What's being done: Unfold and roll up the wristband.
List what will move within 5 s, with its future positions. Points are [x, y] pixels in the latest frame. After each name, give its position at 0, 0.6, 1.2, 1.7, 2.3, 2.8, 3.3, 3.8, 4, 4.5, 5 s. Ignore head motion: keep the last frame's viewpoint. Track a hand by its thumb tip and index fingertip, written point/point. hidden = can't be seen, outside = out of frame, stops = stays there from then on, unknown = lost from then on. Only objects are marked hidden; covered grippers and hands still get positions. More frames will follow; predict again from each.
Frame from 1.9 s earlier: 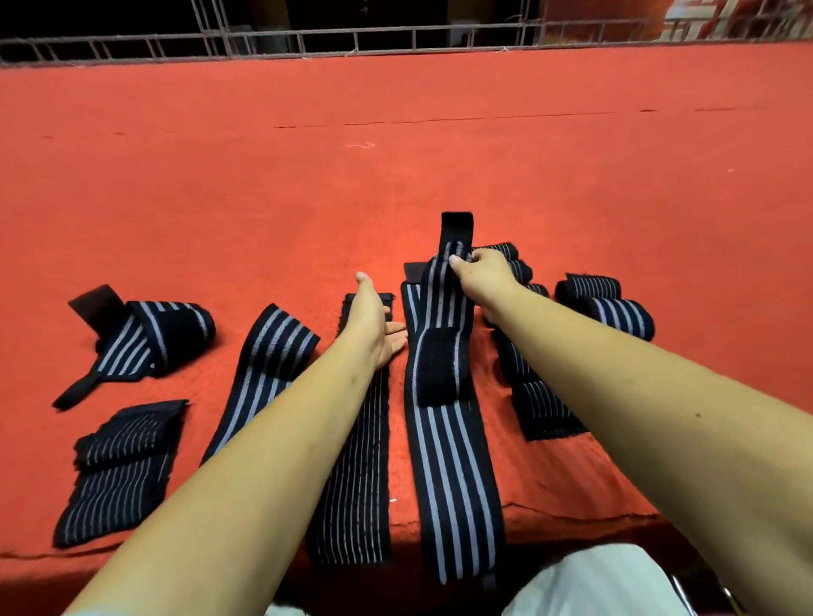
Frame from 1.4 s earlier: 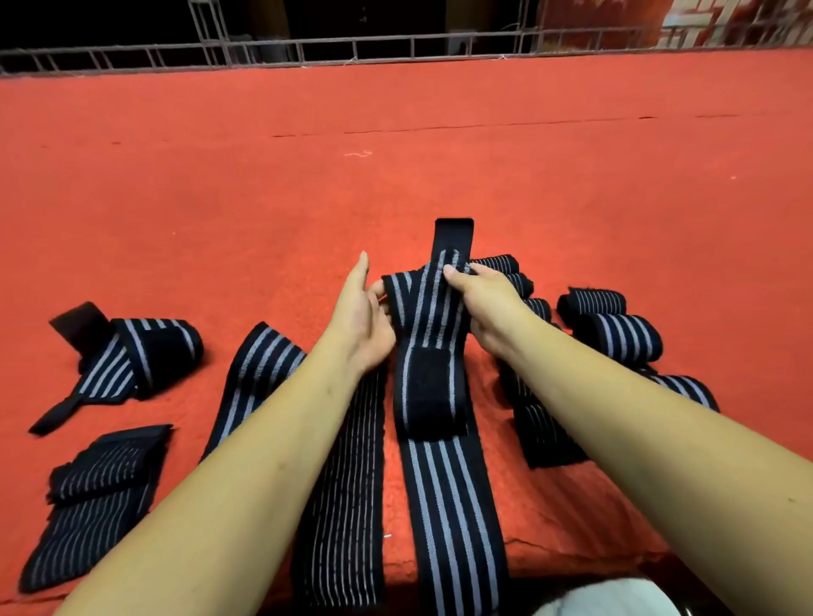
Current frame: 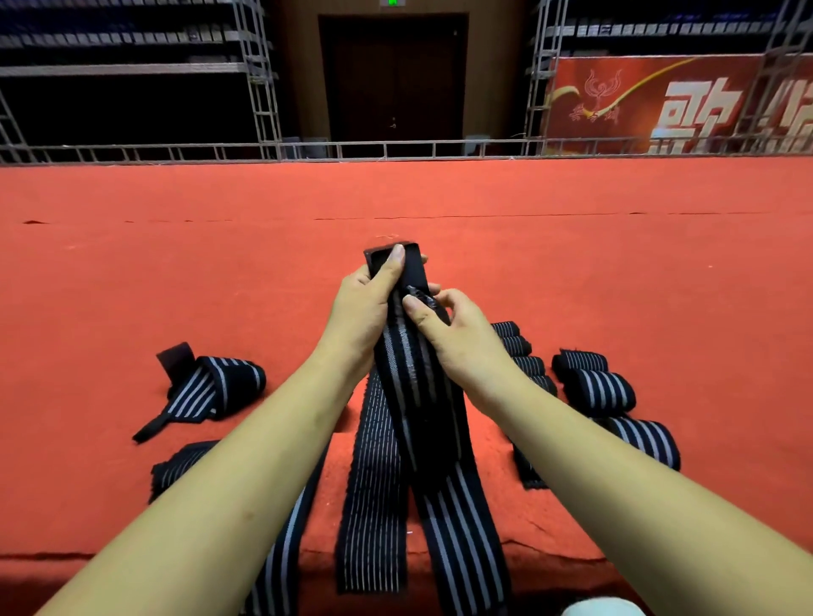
black wristband with wide grey stripes: [428, 406] [442, 398] [451, 417] [455, 409] [443, 418] [442, 422] [450, 415] [445, 418] [446, 413] [450, 422] [450, 415]
left hand: [404, 248]/[426, 263] [429, 276]/[440, 268] [424, 294]/[441, 281] [440, 322]/[449, 316] [431, 340]/[439, 313] [430, 327]/[441, 319] [435, 369]/[431, 321] [435, 349]/[434, 342] [431, 380]/[426, 336] [434, 412]/[425, 358] [434, 396]/[429, 382]
right hand: [405, 299]/[416, 305] [445, 274]/[433, 278] [450, 293]/[447, 280] [462, 307]/[447, 279] [441, 347]/[444, 300] [442, 347]/[451, 325] [457, 364]/[464, 319] [454, 366]/[462, 339] [455, 357]/[452, 332] [459, 402]/[458, 350] [463, 382]/[468, 371]

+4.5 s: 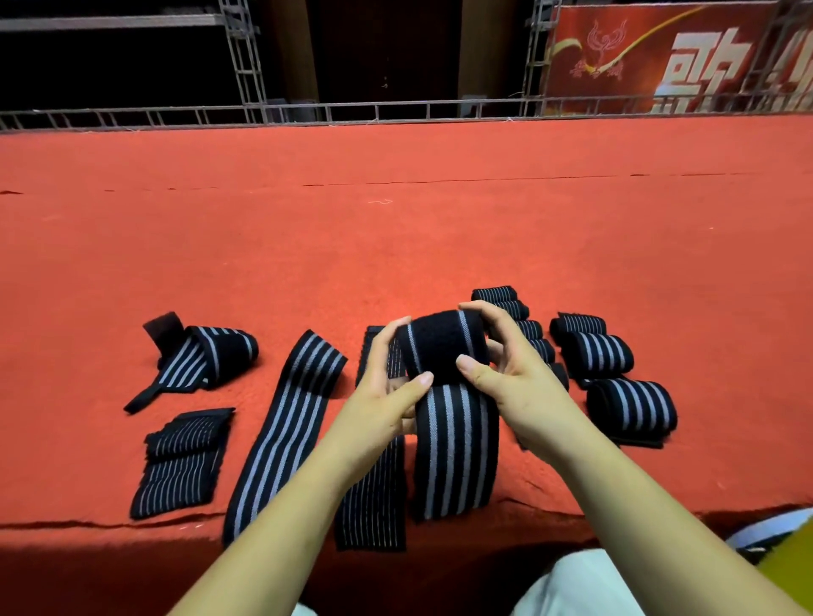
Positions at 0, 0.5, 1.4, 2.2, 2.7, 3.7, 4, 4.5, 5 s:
black wristband with wide grey stripes: [447, 381] [445, 375] [472, 364] [554, 270] [569, 299] stops
black wristband with wide grey stripes: [285, 429] [285, 429] [285, 429] [285, 429] [285, 429] [273, 452] [269, 451] [333, 426] [357, 439]
left hand: [430, 374]/[420, 319] [431, 358]/[425, 343] [464, 368]/[450, 350] [548, 265]/[537, 261] [558, 294]/[543, 286] [292, 411]/[267, 398] [298, 398]/[306, 390] [316, 363]/[347, 368] [378, 381]/[389, 379]
right hand: [457, 363]/[455, 310] [460, 342]/[466, 331] [492, 348]/[486, 337] [564, 266]/[559, 261] [577, 296]/[584, 300] [325, 397]/[330, 406] [319, 364]/[317, 387] [354, 314]/[347, 314] [387, 328]/[402, 324]

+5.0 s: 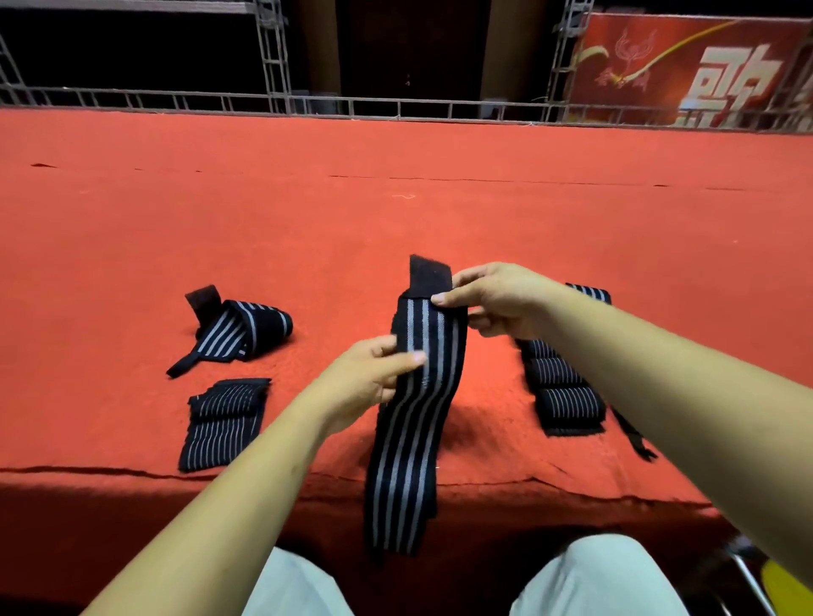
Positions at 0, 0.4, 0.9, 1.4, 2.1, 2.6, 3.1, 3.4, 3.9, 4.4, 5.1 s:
black wristband with wide grey stripes: [417, 400] [474, 359] [471, 380] [474, 410] stops
black wristband with wide grey stripes: [239, 329] [239, 329] [239, 329] [252, 318] [290, 302] [399, 286] [415, 276] [444, 314] [394, 289] [361, 283] [432, 339]
left hand: [422, 357]/[431, 355] [466, 426]/[479, 421] [465, 400]/[448, 381] [276, 326]/[272, 320] [267, 267]/[273, 276] [375, 272]/[387, 264] [308, 296]/[317, 303] [352, 279]/[347, 272] [384, 295]/[380, 282] [364, 300]/[353, 284] [407, 394]/[427, 387]
right hand: [433, 307]/[448, 304] [487, 234]/[493, 226] [469, 272]/[472, 271] [406, 293]/[398, 293] [297, 273]/[301, 273] [390, 218]/[388, 233] [466, 209]/[464, 227] [433, 244]/[427, 262] [445, 305]/[442, 312] [490, 251]/[492, 248] [527, 237]/[538, 239]

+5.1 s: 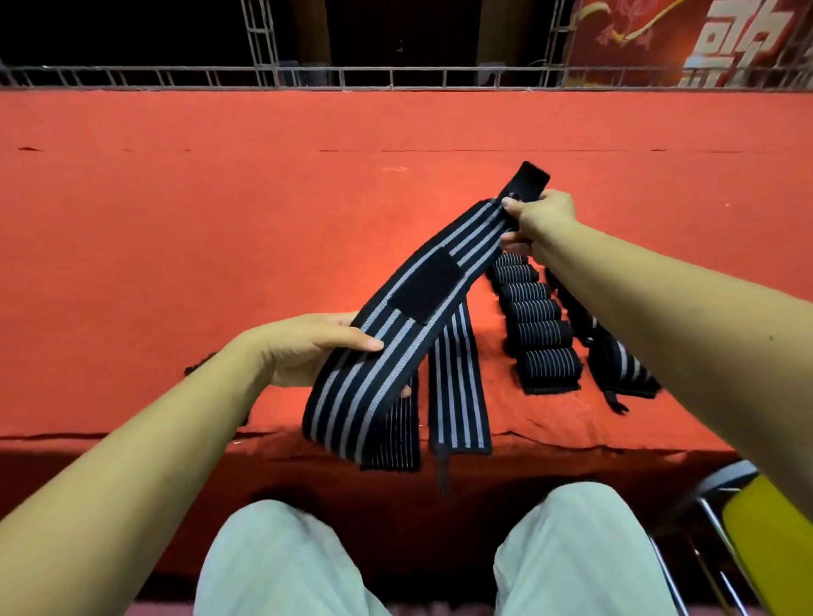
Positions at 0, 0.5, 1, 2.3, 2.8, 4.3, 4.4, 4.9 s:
black wristband with wide grey stripes: [457, 381] hidden hidden hidden [465, 426] [457, 409] [457, 410] [459, 401]
black wristband with wide grey stripes: [413, 305] [459, 316] [462, 327] [455, 341] [438, 354] [428, 353] [426, 354] [430, 345]
left hand: [381, 353]/[403, 347] [463, 395]/[458, 395] [459, 399]/[433, 381] [434, 344]/[431, 340] [397, 262]/[411, 267] [402, 260]/[414, 267] [398, 260]/[413, 267] [413, 263]/[417, 247]
right hand: [504, 203]/[515, 204] [491, 186]/[500, 179] [481, 235]/[482, 229] [429, 247]/[435, 246] [420, 279]/[423, 285] [408, 279]/[418, 286] [407, 280]/[417, 285] [420, 269]/[416, 259]

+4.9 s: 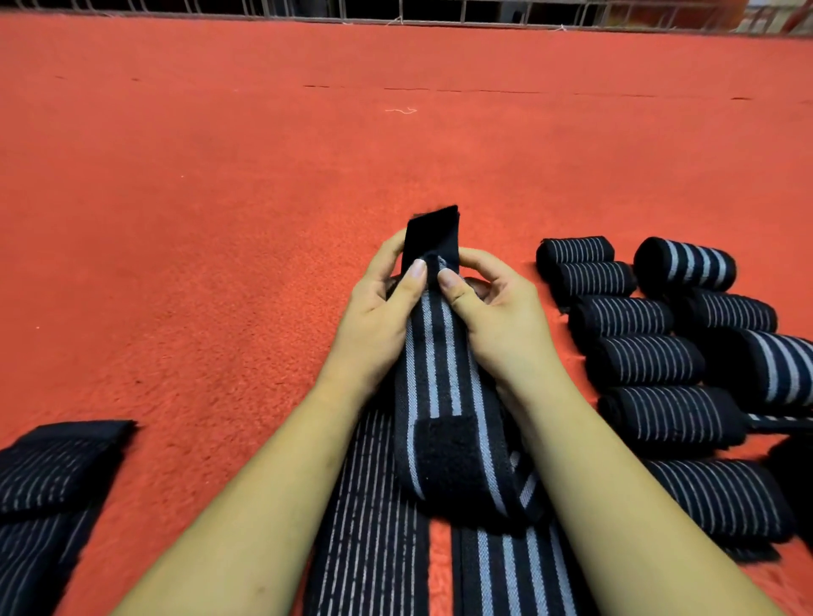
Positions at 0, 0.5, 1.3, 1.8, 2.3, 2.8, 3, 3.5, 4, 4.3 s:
black wristband with wide grey stripes: [511, 565] [519, 551] [513, 517] [454, 261] [439, 250] [456, 251] [469, 261] [449, 272] [462, 284] [448, 280]
black wristband with wide grey stripes: [453, 432] [466, 413] [461, 384] [469, 384] [469, 382] [472, 386] [472, 386] [456, 385] [460, 377] [446, 367]
left hand: [425, 266]/[436, 235] [419, 276]/[439, 275] [446, 293]/[451, 265] [417, 255]/[437, 247] [419, 272]/[411, 243] [427, 269]/[421, 229] [437, 284]/[444, 246] [423, 294]/[409, 246] [422, 259]/[419, 261] [422, 274]/[405, 250]
right hand: [438, 278]/[433, 257] [466, 270]/[457, 258] [462, 271]/[494, 229] [452, 294]/[458, 253] [454, 255]/[450, 218] [470, 271]/[481, 207] [479, 293]/[486, 246] [444, 282]/[468, 244] [448, 296]/[466, 263] [441, 265]/[457, 253]

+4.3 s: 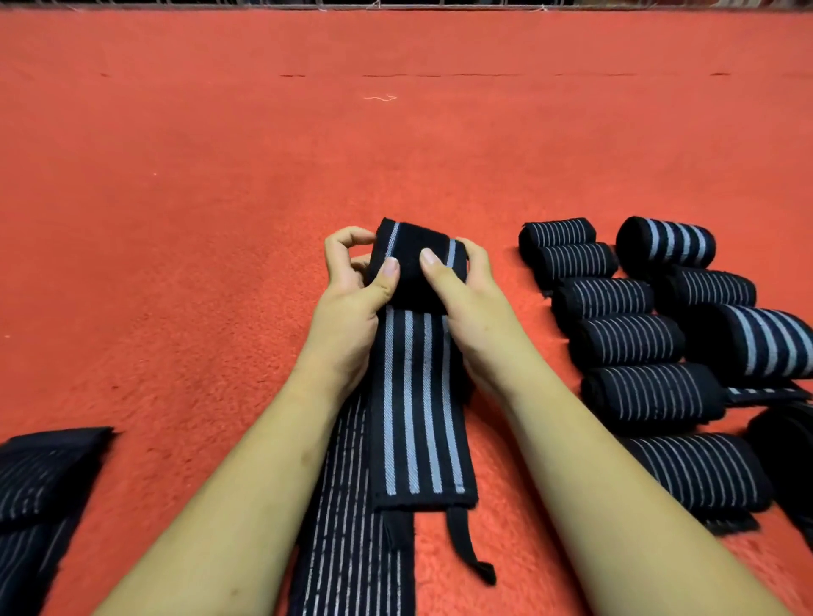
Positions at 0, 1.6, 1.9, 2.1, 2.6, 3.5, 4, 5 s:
black wristband with wide grey stripes: [419, 267] hidden [435, 271] [441, 276] [482, 250] [485, 262] stops
black wristband with wide grey stripes: [420, 356] hidden [435, 271] [441, 276] [482, 250] [485, 262] stops
black wristband with thin pinstripes: [41, 508] [41, 508] [41, 508] [41, 508] [41, 508] outside hidden hidden

